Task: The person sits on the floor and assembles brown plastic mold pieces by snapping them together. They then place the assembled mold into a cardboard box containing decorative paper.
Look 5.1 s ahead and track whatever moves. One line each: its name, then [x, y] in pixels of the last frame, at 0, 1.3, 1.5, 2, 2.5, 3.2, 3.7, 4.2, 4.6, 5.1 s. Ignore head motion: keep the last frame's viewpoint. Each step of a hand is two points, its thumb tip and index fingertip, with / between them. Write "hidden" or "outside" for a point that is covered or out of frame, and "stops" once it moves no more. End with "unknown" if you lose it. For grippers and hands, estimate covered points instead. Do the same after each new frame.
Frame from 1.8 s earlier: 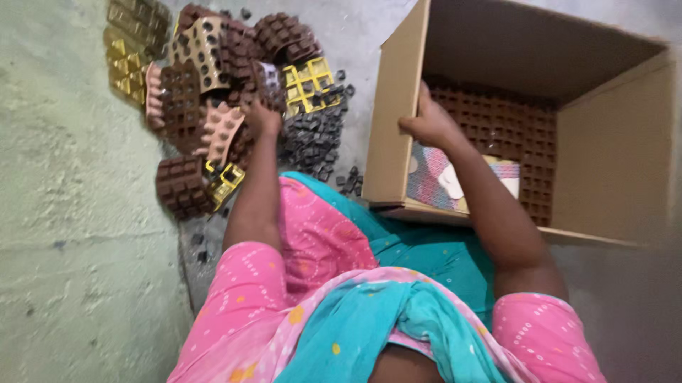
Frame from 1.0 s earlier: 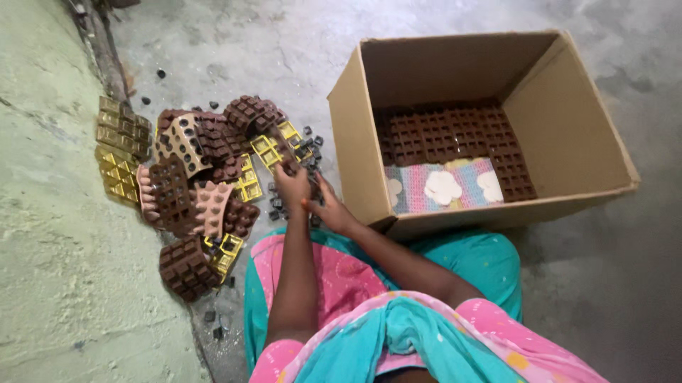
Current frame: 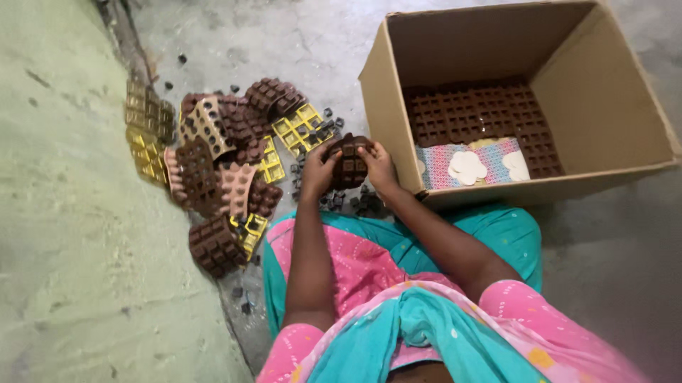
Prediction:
brown silicone chocolate mold: [348, 161] [346, 164] [335, 157] [319, 152] [340, 145] [336, 155] [337, 158] [346, 158] [343, 160] [332, 164]
left hand: [341, 153]/[337, 142] [342, 156]/[339, 142] [329, 150]/[325, 139] [317, 139]/[313, 139] [335, 153]/[331, 136] [315, 153]/[316, 136] [319, 151]/[322, 141] [332, 155]/[330, 146] [339, 155]/[333, 147] [320, 161]/[316, 150]
right hand: [360, 148]/[360, 140] [358, 146]/[361, 137] [347, 147]/[349, 142] [333, 162]/[335, 146] [356, 145]/[360, 136] [344, 153]/[347, 141] [349, 157]/[354, 145] [353, 154]/[357, 149] [351, 152]/[356, 142] [343, 146]/[340, 143]

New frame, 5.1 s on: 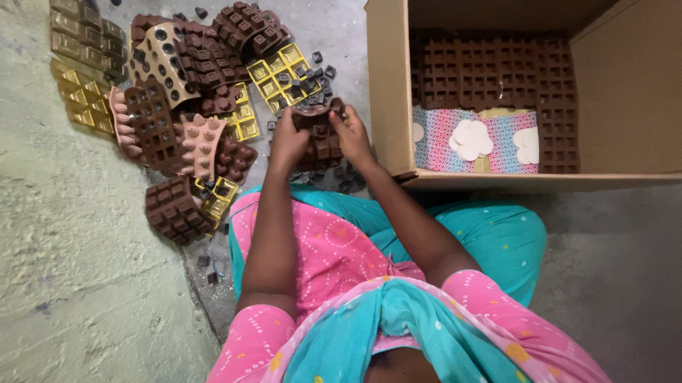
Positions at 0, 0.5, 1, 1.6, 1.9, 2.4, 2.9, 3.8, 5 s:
brown silicone chocolate mold: [318, 135] [322, 144] [322, 145] [299, 126] [314, 118] [322, 124] [328, 129] [303, 125] [308, 126]
left hand: [303, 132]/[300, 119] [309, 144]/[320, 131] [307, 145]/[317, 135] [279, 108]/[284, 103] [314, 124]/[314, 116] [317, 133]/[318, 117] [325, 140]/[324, 126] [302, 124]/[289, 109] [289, 126]/[287, 115]
right hand: [331, 114]/[329, 110] [334, 114]/[338, 111] [336, 115]/[338, 107] [315, 128]/[312, 124] [328, 116]/[325, 113] [334, 126]/[334, 115] [337, 124]/[345, 114] [315, 130]/[321, 124] [312, 129]/[327, 118]

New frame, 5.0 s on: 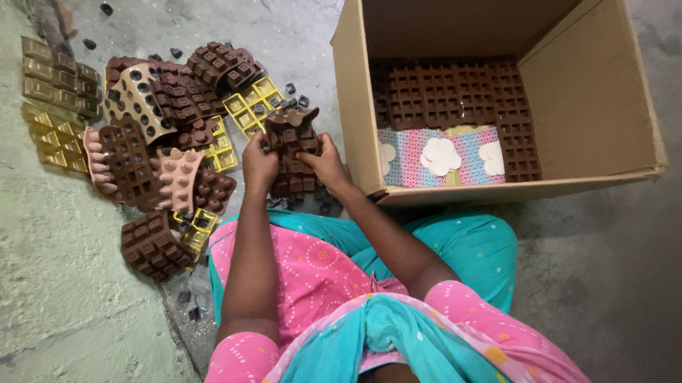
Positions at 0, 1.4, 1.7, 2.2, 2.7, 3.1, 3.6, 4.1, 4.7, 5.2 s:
brown silicone chocolate mold: [292, 150] [291, 152] [284, 150] [282, 141] [316, 157] [309, 157] [299, 158] [310, 149] [309, 130] [305, 132]
left hand: [274, 152]/[271, 140] [299, 156]/[296, 145] [274, 153]/[272, 137] [274, 144]/[274, 141] [304, 170]/[306, 152] [289, 157]/[292, 147] [295, 155]/[284, 150] [299, 151]/[298, 147] [300, 142]/[306, 145] [303, 146]/[297, 145]
right hand: [296, 153]/[310, 142] [302, 154]/[312, 141] [293, 164]/[296, 141] [298, 163]/[294, 150] [313, 150]/[315, 137] [313, 153]/[313, 143] [308, 151]/[306, 142] [315, 140]/[312, 131] [330, 127]/[321, 135] [319, 135]/[318, 140]

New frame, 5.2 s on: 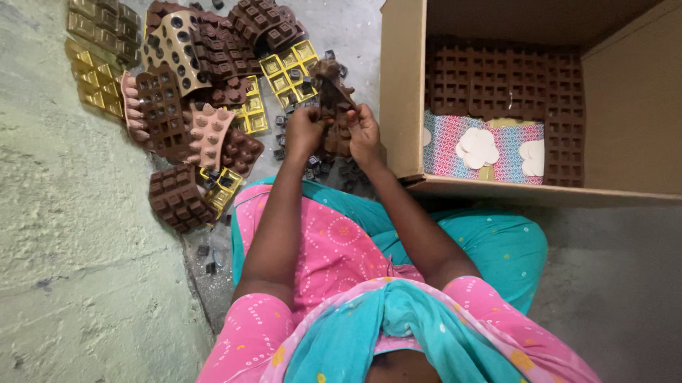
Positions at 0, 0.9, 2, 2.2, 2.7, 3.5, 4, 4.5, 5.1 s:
brown silicone chocolate mold: [335, 106] [344, 87] [331, 89] [332, 95] [343, 91] [342, 99] [332, 96] [333, 90] [333, 89]
left hand: [330, 121]/[324, 119] [329, 117]/[319, 91] [310, 118]/[302, 113] [313, 121]/[306, 113] [330, 131]/[318, 125] [333, 124]/[318, 101] [323, 122]/[310, 102] [328, 119]/[310, 99] [321, 119]/[301, 89]
right hand: [350, 112]/[348, 116] [347, 116]/[351, 102] [334, 128]/[344, 102] [343, 125]/[354, 103] [355, 125]/[366, 103] [345, 124]/[353, 101] [337, 131]/[343, 104] [339, 123]/[349, 102] [327, 132]/[347, 94]

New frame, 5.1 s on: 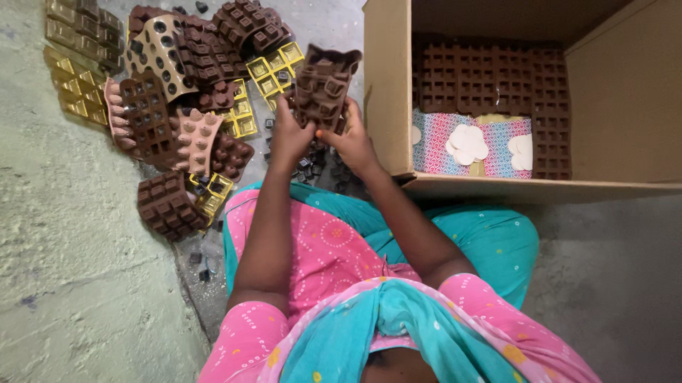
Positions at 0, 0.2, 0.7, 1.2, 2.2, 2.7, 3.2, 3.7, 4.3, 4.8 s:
brown silicone chocolate mold: [323, 89] [333, 100] [337, 110] [336, 151] [336, 145] [329, 151] [332, 152] [340, 145] [329, 150] [320, 129]
left hand: [312, 120]/[291, 91] [306, 118]/[287, 77] [326, 135]/[310, 129] [322, 126]/[327, 102] [321, 134]/[318, 109] [324, 135]/[313, 126] [332, 140]/[322, 130] [324, 132]/[320, 107] [315, 123]/[305, 120] [316, 127]/[309, 106]
right hand: [319, 133]/[337, 94] [329, 124]/[344, 89] [360, 115]/[347, 110] [342, 138]/[339, 126] [339, 133]/[347, 123] [339, 130]/[350, 123] [348, 131]/[352, 118] [344, 127]/[348, 119] [332, 141]/[334, 131] [341, 126]/[348, 100]

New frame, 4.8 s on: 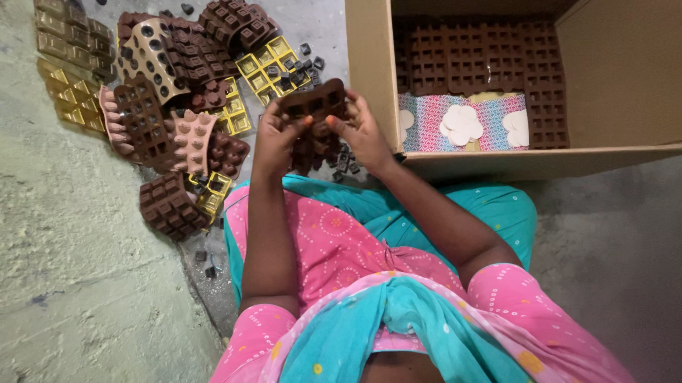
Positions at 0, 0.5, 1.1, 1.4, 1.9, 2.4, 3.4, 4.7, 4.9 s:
brown silicone chocolate mold: [313, 123] [319, 127] [317, 127] [325, 127] [315, 127] [304, 115] [316, 109] stops
left hand: [309, 121]/[300, 101] [307, 122]/[301, 97] [304, 122]/[296, 101] [325, 142]/[312, 106] [312, 125]/[305, 106] [298, 113]/[287, 95] [313, 122]/[297, 98] [316, 120]/[314, 109] [316, 117]/[309, 104]
right hand: [333, 119]/[339, 91] [338, 120]/[340, 104] [336, 124]/[341, 106] [345, 118]/[347, 103] [330, 131]/[337, 119] [326, 128]/[323, 117] [342, 115]/[345, 102] [332, 119]/[338, 102] [331, 122]/[341, 106]

